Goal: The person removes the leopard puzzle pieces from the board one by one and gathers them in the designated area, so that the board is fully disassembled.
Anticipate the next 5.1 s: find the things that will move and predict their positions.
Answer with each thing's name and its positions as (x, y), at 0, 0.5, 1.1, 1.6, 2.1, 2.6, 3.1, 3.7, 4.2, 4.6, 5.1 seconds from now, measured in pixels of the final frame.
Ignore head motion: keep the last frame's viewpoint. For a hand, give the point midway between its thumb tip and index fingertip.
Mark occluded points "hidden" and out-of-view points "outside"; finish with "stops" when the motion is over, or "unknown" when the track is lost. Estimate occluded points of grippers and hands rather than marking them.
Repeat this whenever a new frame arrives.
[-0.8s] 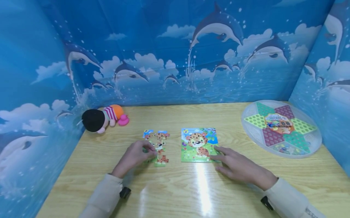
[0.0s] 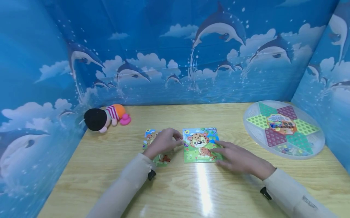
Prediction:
blue sky corner puzzle piece: (212, 133) (212, 133) (212, 133) (212, 133) (211, 132) (196, 132) (177, 133) stops
left hand: (183, 143) (201, 140) (208, 138) (208, 139) (207, 137) (192, 135) (174, 135) (173, 136) (181, 136) (194, 140) (204, 144)

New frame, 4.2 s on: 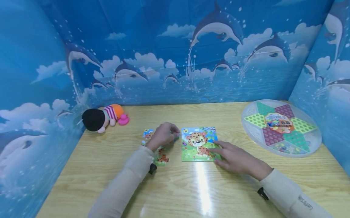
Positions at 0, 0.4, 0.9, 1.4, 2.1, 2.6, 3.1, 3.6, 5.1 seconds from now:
blue and green edge puzzle piece: (211, 142) (211, 142) (211, 142) (211, 142) (208, 143) (195, 141) (178, 144) (173, 145) (173, 144)
left hand: (179, 135) (192, 139) (202, 143) (203, 144) (202, 141) (188, 140) (172, 143) (166, 145) (208, 152)

